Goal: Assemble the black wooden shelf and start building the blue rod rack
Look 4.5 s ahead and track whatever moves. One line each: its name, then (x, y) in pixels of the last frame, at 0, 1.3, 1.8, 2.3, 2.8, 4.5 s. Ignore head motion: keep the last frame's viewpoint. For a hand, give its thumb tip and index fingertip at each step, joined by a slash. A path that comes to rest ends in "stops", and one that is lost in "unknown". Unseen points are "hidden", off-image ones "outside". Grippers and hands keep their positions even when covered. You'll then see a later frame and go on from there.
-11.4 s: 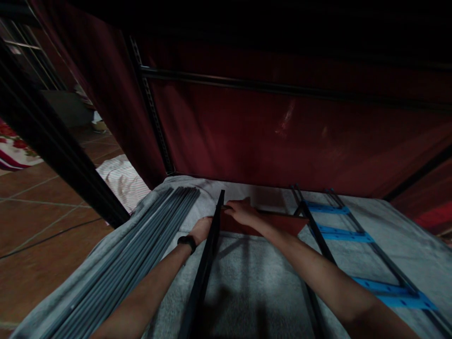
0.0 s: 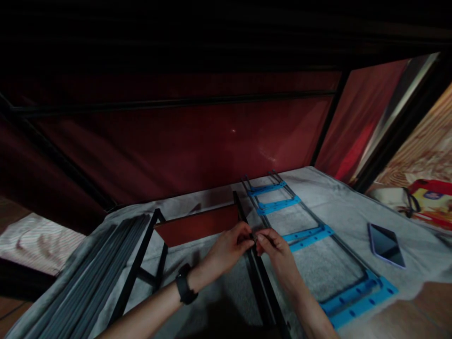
black-framed two-tier wooden shelf: (198, 278) (196, 266) (196, 269) (196, 270) (201, 273) (209, 275)
left hand: (248, 238)/(250, 235) (235, 208)/(238, 205) (235, 208)/(238, 206) (236, 209)/(239, 206) stops
right hand: (260, 234)/(258, 236) (245, 202)/(244, 204) stops

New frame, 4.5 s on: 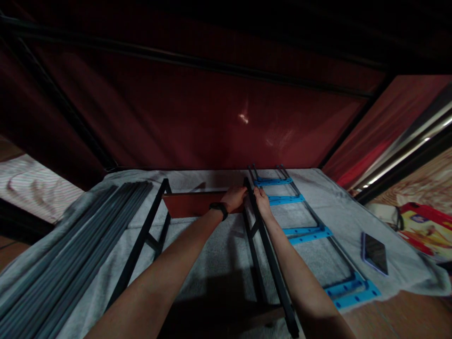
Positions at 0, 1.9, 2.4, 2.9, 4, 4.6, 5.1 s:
left hand: (246, 195)/(248, 196) (229, 197)/(233, 196) stops

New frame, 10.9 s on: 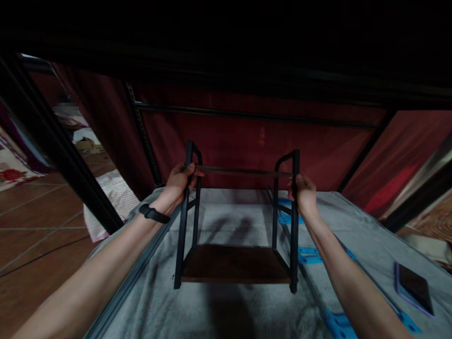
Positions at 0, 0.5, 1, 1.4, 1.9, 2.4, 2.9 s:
black-framed two-tier wooden shelf: (239, 221) (237, 222) (236, 230) (233, 236) (229, 239) (227, 244) (234, 249)
left hand: (197, 165)/(197, 169) (173, 196)/(181, 194) (159, 224)/(169, 218) (148, 239)/(166, 227) (143, 244)/(162, 228) (137, 252)/(155, 236) (145, 261)/(165, 237)
right hand: (298, 173)/(292, 182) (316, 205)/(307, 201) (328, 226)/(317, 219) (331, 237)/(320, 226) (327, 239)/(319, 231) (334, 241)/(323, 238) (341, 248)/(330, 230)

